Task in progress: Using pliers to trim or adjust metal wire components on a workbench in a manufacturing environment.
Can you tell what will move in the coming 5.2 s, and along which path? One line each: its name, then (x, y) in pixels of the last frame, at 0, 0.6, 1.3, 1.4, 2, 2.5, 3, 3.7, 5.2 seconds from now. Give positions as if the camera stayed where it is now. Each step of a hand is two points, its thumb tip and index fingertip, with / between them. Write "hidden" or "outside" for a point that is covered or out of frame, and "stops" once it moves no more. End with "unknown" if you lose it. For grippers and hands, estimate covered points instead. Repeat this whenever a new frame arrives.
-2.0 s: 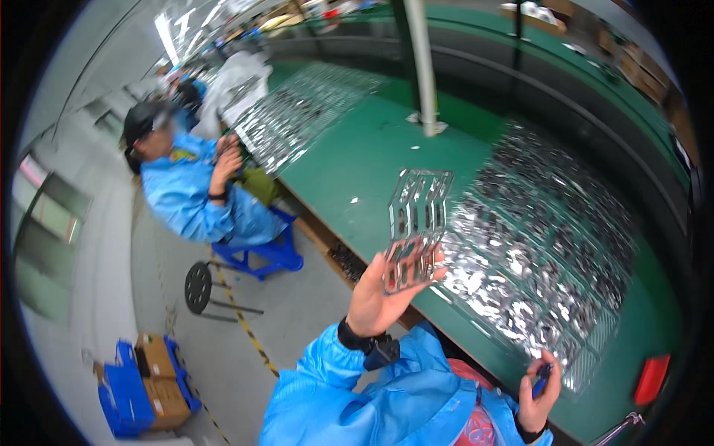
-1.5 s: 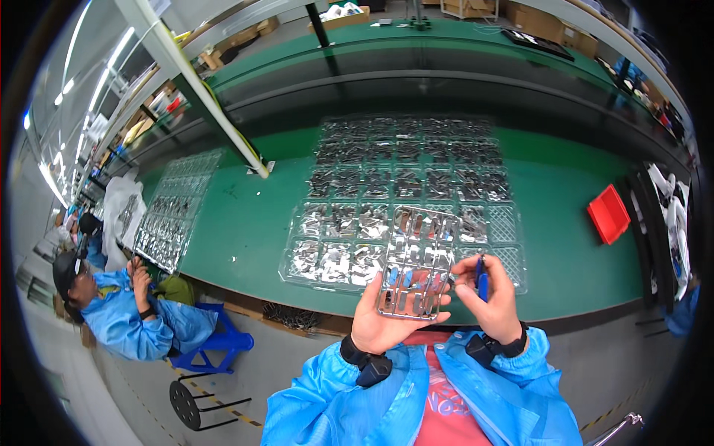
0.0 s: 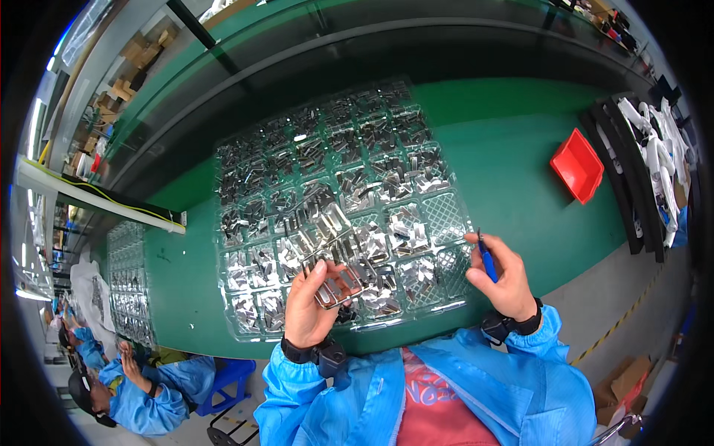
shiny metal wire frame with small parts: (325, 250) (395, 263) (407, 270) (410, 275) (410, 270) (414, 285) (413, 288) (414, 291) (415, 310)
blue-handled cutting pliers: (486, 259) (449, 311) (447, 318) (447, 319) (455, 314) (457, 314) (455, 313) (456, 311) (456, 303)
left hand: (314, 264)/(329, 266) (397, 292)/(401, 289) (407, 298)/(412, 300) (406, 299)/(411, 302) (408, 297)/(412, 295) (408, 305)/(417, 294) (412, 297)/(417, 302) (411, 294)/(418, 304) (401, 293)/(420, 295)
right hand: (469, 274)/(472, 236) (442, 322)/(437, 292) (440, 324)/(437, 296) (441, 323)/(437, 296) (455, 316)/(450, 293) (456, 316)/(452, 290) (451, 316)/(449, 289) (456, 315)/(450, 292) (459, 308)/(453, 285)

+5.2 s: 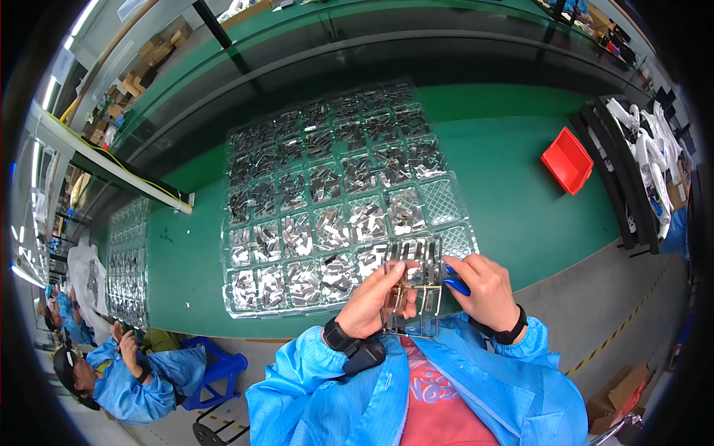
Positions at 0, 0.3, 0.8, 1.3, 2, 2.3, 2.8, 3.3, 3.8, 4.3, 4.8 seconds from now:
shiny metal wire frame with small parts: (413, 285) (417, 291) (418, 296) (420, 294) (422, 293) (427, 292) (435, 303) (434, 302) (444, 292) (434, 300) (437, 302)
blue-handled cutting pliers: (453, 280) (456, 283) (451, 282) (450, 283) (456, 276) (457, 283) (446, 282) (446, 282) (448, 276) (442, 296) (443, 298)
right hand: (456, 287)/(450, 260) (457, 288)/(453, 261) (448, 287)/(444, 259) (445, 287)/(441, 258) (453, 281)/(452, 257) (451, 285)/(449, 260) (445, 292)/(441, 264) (444, 289)/(437, 259) (455, 285)/(452, 262) (446, 306)/(442, 278) (443, 307)/(434, 280)

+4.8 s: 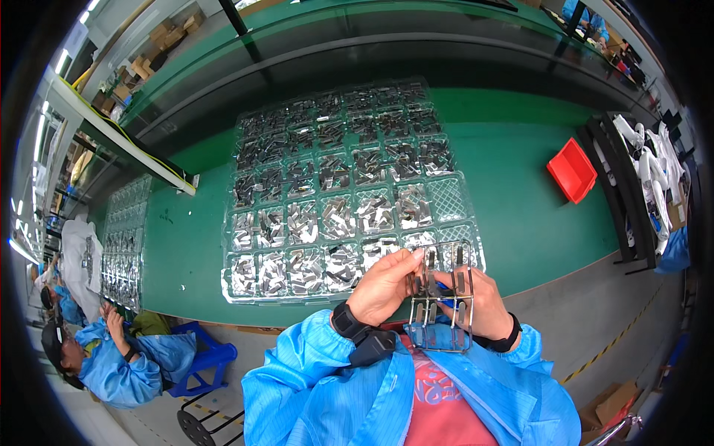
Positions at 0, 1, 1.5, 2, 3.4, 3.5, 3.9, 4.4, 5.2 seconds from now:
shiny metal wire frame with small parts: (440, 298) (446, 289) (442, 271) (444, 274) (445, 265) (442, 259) (437, 248) (439, 252) (447, 241)
left hand: (414, 250)/(420, 263) (422, 271)/(422, 277) (415, 261)/(415, 260) (416, 264)/(416, 263) (422, 273)/(428, 267) (418, 269)/(424, 268) (416, 263)/(422, 267) (417, 264)/(420, 271) (420, 271)/(423, 272)
right hand: (445, 304)/(438, 276) (452, 294)/(448, 265) (455, 298)/(453, 273) (448, 302)/(444, 280) (456, 293)/(455, 267) (458, 294)/(456, 270) (447, 307)/(443, 281) (445, 310)/(439, 282) (455, 294)/(452, 270)

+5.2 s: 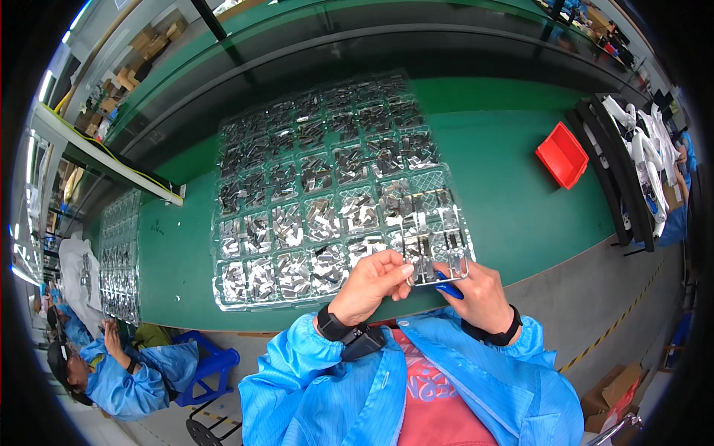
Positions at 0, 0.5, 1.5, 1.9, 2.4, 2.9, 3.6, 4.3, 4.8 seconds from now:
shiny metal wire frame with small parts: (433, 236) (422, 226) (385, 233) (385, 234) (397, 233) (397, 232) (404, 246) (407, 251) (415, 253)
blue-handled cutting pliers: (447, 287) (502, 256) (451, 236) (458, 259) (435, 284) (437, 282) (445, 276) (439, 278) (444, 275)
left hand: (407, 268)/(411, 269) (374, 249)/(383, 247) (404, 272)/(412, 260) (384, 253)/(392, 257) (397, 266)/(398, 267) (398, 264)/(400, 267) (395, 261)/(404, 257) (399, 259)/(404, 263) (390, 254)/(401, 259)
right hand: (445, 289)/(440, 266) (496, 265)/(497, 239) (427, 243)/(434, 223) (438, 268)/(442, 240) (428, 290)/(425, 261) (436, 288)/(430, 261) (445, 282)/(441, 253) (435, 283)/(432, 254) (444, 279)/(439, 249)

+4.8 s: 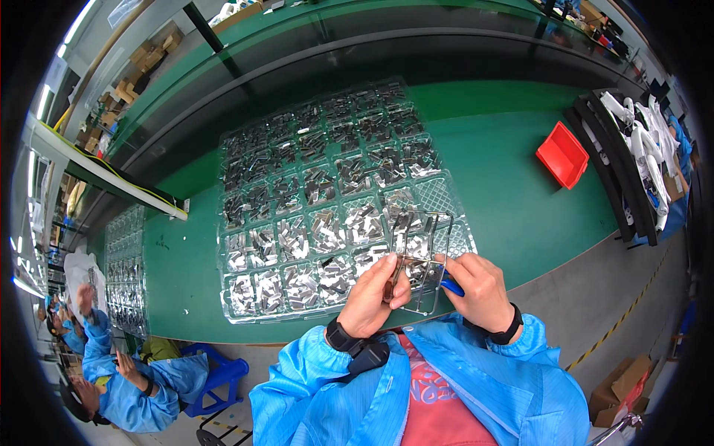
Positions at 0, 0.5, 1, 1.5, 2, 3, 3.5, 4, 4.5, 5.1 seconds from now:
shiny metal wire frame with small parts: (421, 262) (414, 275) (415, 282) (414, 284) (409, 285) (419, 304) (423, 301) (426, 295) (440, 309) (440, 311)
left hand: (396, 264)/(407, 268) (404, 268)/(411, 269) (409, 270)/(416, 275) (410, 270)/(417, 277) (392, 257)/(411, 257) (412, 267)/(415, 270) (410, 265)/(416, 271) (402, 275)/(407, 277) (408, 273)/(418, 280) (410, 272)/(419, 282)

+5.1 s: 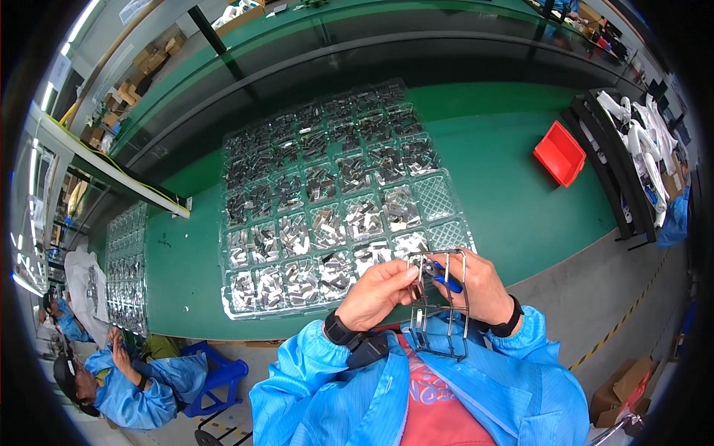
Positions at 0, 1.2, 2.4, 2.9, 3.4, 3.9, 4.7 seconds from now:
shiny metal wire frame with small parts: (438, 306) (441, 291) (436, 281) (436, 268) (443, 263) (439, 256) (430, 248)
blue-handled cutting pliers: (445, 278) (444, 293) (449, 280) (445, 292) (449, 286) (447, 282) (447, 297)
left hand: (409, 267)/(418, 276) (409, 263)/(420, 258) (412, 265)/(419, 263) (407, 263)/(408, 259) (408, 270)/(414, 273) (413, 274)/(417, 280) (402, 265)/(410, 272)
right hand: (442, 283)/(435, 255) (438, 301)/(430, 274) (448, 287)/(442, 259) (438, 299)/(435, 274) (444, 293)/(441, 268) (446, 286)/(441, 264) (440, 304)/(431, 274)

